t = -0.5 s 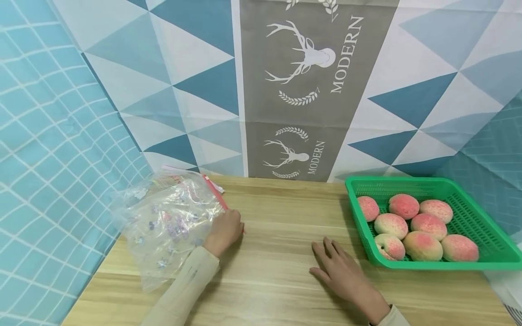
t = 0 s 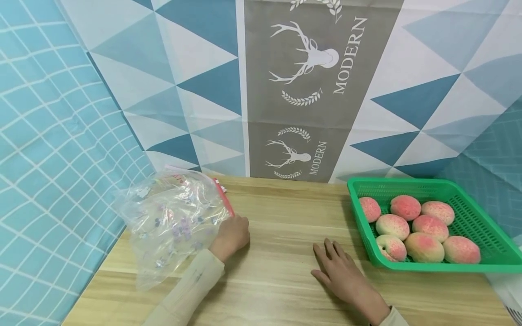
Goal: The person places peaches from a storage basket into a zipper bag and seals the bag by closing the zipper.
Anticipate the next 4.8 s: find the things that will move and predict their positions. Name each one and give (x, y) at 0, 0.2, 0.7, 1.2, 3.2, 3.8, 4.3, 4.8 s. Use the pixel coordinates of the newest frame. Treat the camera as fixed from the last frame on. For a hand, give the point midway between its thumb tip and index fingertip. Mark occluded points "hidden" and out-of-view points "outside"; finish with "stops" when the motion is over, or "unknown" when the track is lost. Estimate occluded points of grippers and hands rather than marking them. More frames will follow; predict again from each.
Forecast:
clear bag with red zipper: (179, 226) (184, 225) (210, 215) (259, 214) (283, 223) (282, 234) (276, 233) (276, 235)
left hand: (237, 233) (240, 236) (251, 244) (270, 260) (266, 210) (272, 217) (269, 217) (266, 218)
right hand: (310, 261) (310, 261) (309, 262) (299, 257) (312, 257) (321, 249) (371, 226) (386, 243)

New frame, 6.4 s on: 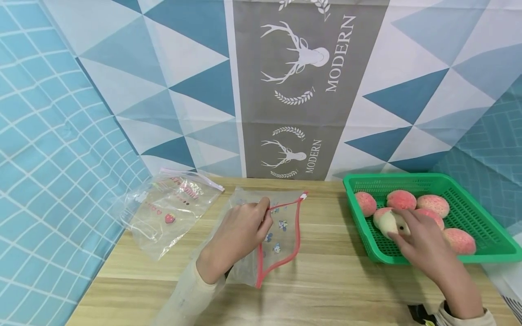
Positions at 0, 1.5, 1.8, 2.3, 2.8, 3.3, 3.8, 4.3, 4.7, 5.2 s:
pale yellow peach: (393, 225) (346, 203) (324, 207) (289, 227) (284, 242) (286, 249) hidden hidden hidden hidden
right hand: (389, 225) (347, 212) (325, 216) (288, 238) (277, 250) (280, 251) (285, 245) (289, 240) (321, 217) (375, 197)

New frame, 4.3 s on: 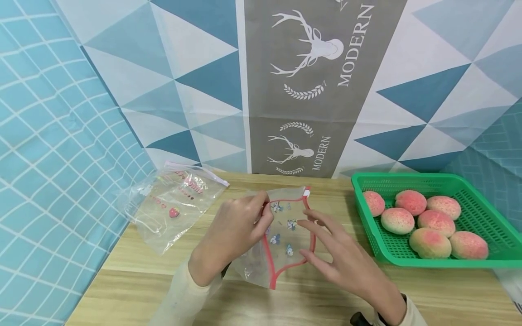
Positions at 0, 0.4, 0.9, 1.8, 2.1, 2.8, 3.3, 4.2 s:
right hand: (297, 240) (331, 218) (388, 198) (426, 213) (421, 226) (423, 237) (425, 235) (429, 228)

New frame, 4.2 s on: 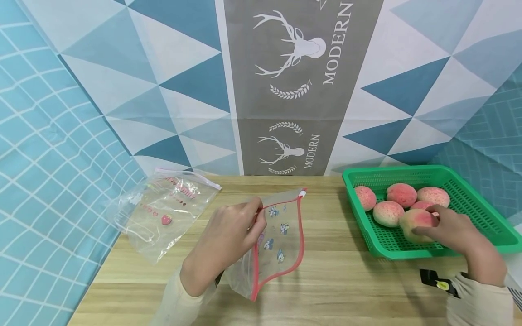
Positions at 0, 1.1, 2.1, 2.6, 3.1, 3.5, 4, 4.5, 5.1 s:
yellow and pink peach: (419, 225) (380, 212) (292, 238) hidden hidden hidden hidden hidden hidden
right hand: (419, 220) (379, 218) (289, 247) (289, 242) (287, 249) (299, 237) (348, 203) (372, 196) (381, 209)

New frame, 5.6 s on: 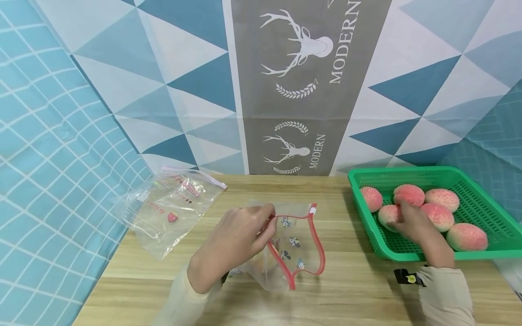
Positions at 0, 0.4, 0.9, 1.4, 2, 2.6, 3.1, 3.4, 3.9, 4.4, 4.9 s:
clear bag with red zipper: (273, 247) (272, 247) (273, 249) (273, 248) (272, 248) (267, 250) (266, 245) (267, 244) (259, 247) (262, 244) (270, 245)
speckled pink and cream peach: (391, 216) (391, 217) (395, 211) (395, 204) (356, 205) (290, 242) (281, 229) (285, 228) (276, 230) (275, 232) (278, 235)
left hand: (265, 225) (265, 225) (264, 227) (265, 227) (262, 226) (264, 227) (265, 225) (266, 226) (260, 224) (260, 215) (268, 216)
right hand: (390, 214) (390, 214) (396, 210) (395, 205) (363, 215) (288, 252) (285, 231) (291, 235) (277, 245) (279, 253) (283, 254)

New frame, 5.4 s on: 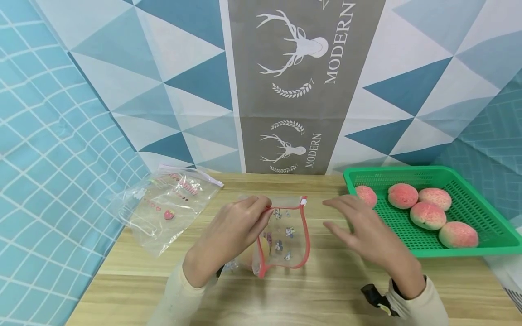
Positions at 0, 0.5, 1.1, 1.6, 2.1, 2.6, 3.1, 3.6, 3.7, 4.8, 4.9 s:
speckled pink peach: (365, 197) (365, 197) (365, 197) (365, 197) (368, 209) (369, 210) (372, 208) (384, 196) (385, 195) (362, 196) (351, 200)
right hand: (321, 217) (377, 192) (385, 189) (367, 199) (369, 209) (368, 210) (371, 209) (384, 197) (385, 196) (362, 203) (350, 208)

